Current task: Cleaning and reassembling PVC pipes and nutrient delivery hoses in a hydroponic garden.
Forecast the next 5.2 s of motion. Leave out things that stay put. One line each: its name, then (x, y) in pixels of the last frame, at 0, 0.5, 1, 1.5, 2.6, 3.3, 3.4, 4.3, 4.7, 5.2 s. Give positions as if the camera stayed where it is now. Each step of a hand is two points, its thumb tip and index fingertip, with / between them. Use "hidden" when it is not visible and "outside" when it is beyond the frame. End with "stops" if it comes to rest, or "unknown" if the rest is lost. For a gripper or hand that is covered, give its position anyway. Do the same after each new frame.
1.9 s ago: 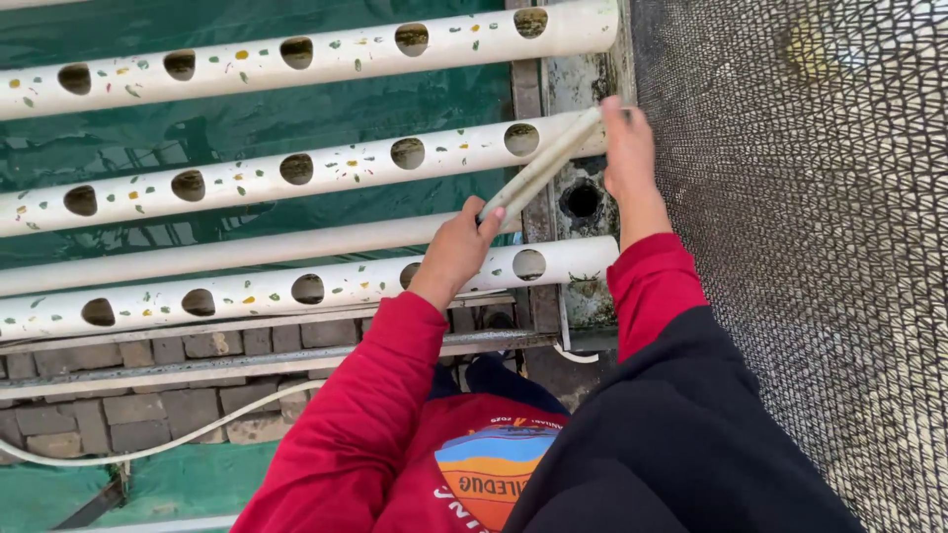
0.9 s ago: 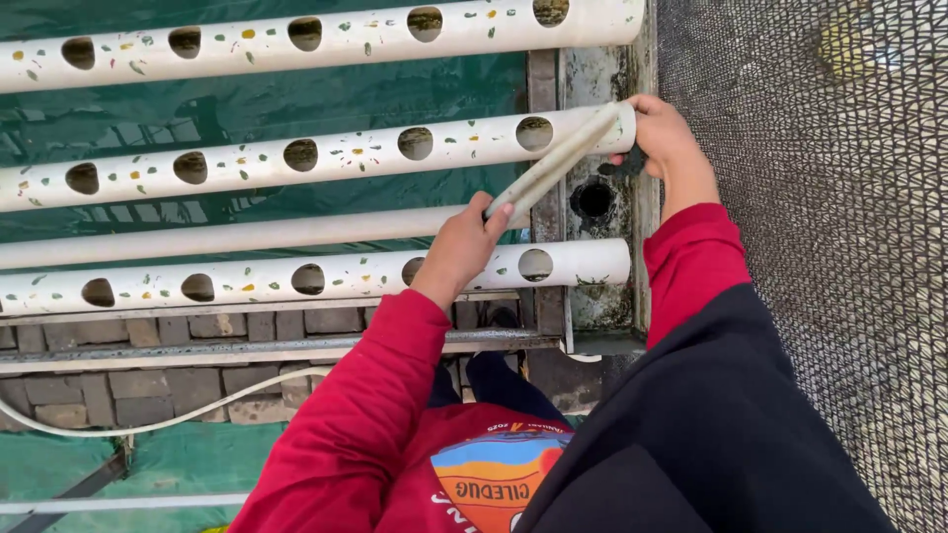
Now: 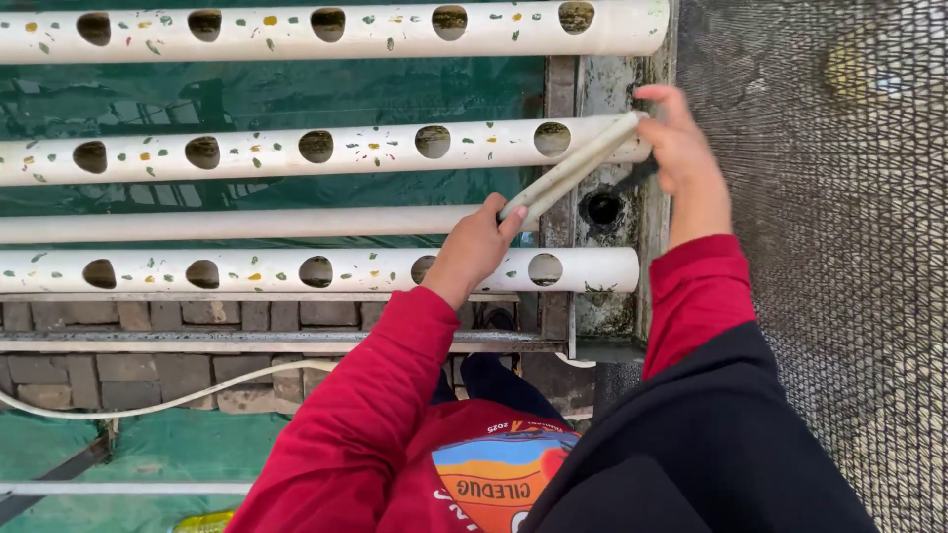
folded white hose: (569, 169) (567, 171) (566, 184) (559, 256) (565, 252) (577, 259) (582, 261) (580, 257) (583, 263) (596, 270)
dark green scouring pad: (641, 170) (657, 153) (615, 202) (601, 198) (607, 202) (619, 184) (626, 179) (621, 222) (622, 172) (635, 178)
left hand: (522, 210)/(506, 211) (520, 210)/(503, 213) (522, 220)/(506, 219) (501, 289)/(490, 275) (511, 296)/(495, 287) (519, 306)/(503, 291) (522, 308)/(506, 295) (521, 306)/(506, 290) (523, 312)/(509, 298) (533, 314)/(522, 294)
right hand: (639, 113)/(637, 95) (669, 117)/(692, 125) (631, 202)/(634, 189) (619, 184)/(623, 180) (623, 186)/(623, 177) (607, 189)/(623, 170) (606, 187)/(633, 162) (634, 158)/(626, 169) (636, 173)/(631, 160) (625, 185)/(644, 160)

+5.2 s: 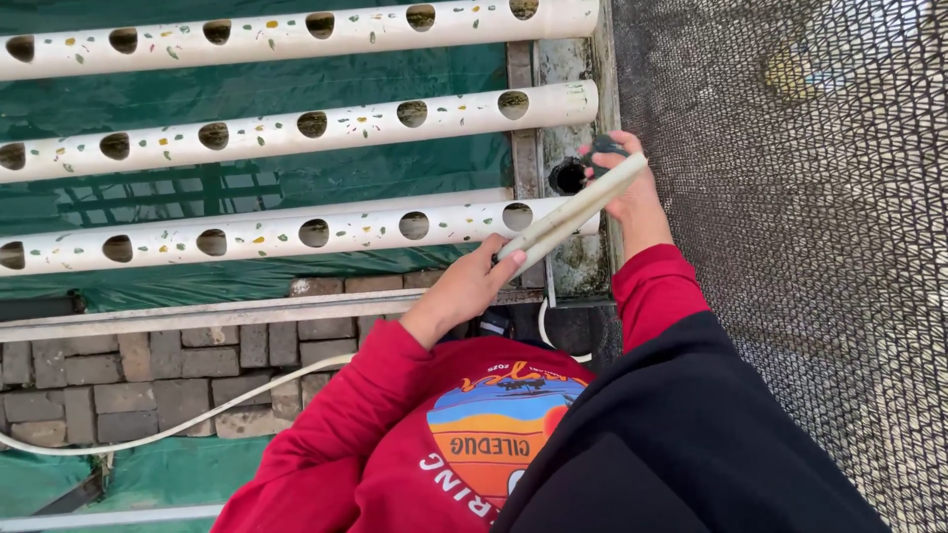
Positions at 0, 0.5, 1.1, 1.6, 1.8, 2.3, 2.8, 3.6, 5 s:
folded white hose: (573, 213) (560, 198) (559, 199) (557, 204) (553, 219) (487, 232) (480, 245) (560, 226) (553, 219)
dark green scouring pad: (604, 151) (591, 147) (588, 162) (610, 182) (619, 190) (633, 227) (629, 231) (589, 164) (582, 172)
left hand: (521, 255)/(510, 247) (515, 244)/(500, 243) (514, 246)/(500, 242) (512, 249)/(498, 247) (506, 258)/(493, 258) (445, 262)/(430, 274) (438, 270)/(419, 279) (512, 269)/(492, 272) (510, 264)/(492, 268)
right hand: (596, 156)/(610, 135) (582, 147)/(587, 134) (589, 127)/(586, 146) (604, 129)/(596, 155) (621, 154)/(613, 163) (626, 207)/(619, 198) (620, 208)/(614, 201) (577, 161)/(576, 147) (598, 135)/(586, 164)

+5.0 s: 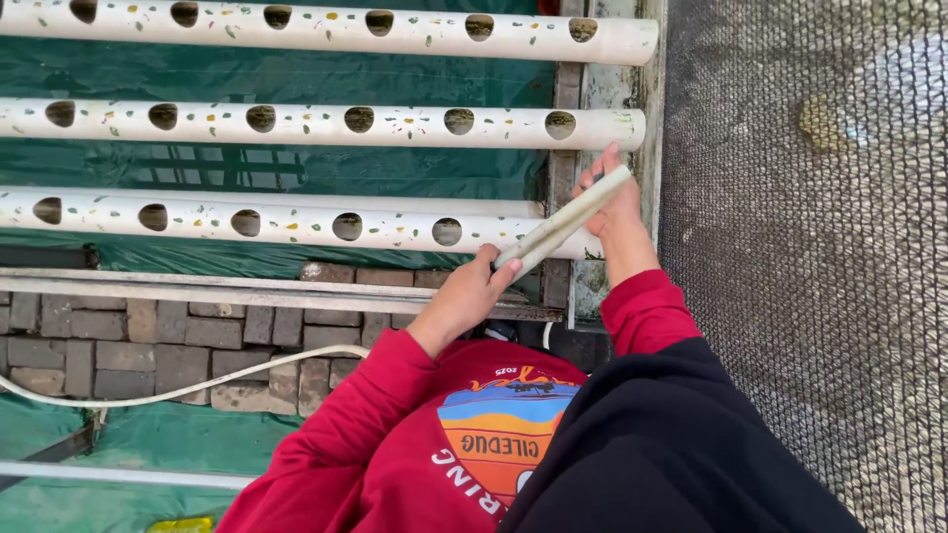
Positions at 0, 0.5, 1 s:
folded white hose: (563, 222) (464, 168) (304, 163)
dark green scouring pad: (597, 178) (597, 189) (554, 196)
left hand: (515, 263)/(496, 264) (429, 229)/(420, 236) (302, 221)/(325, 235)
right hand: (618, 143)/(602, 170) (594, 161)/(596, 157) (553, 173)/(556, 156)

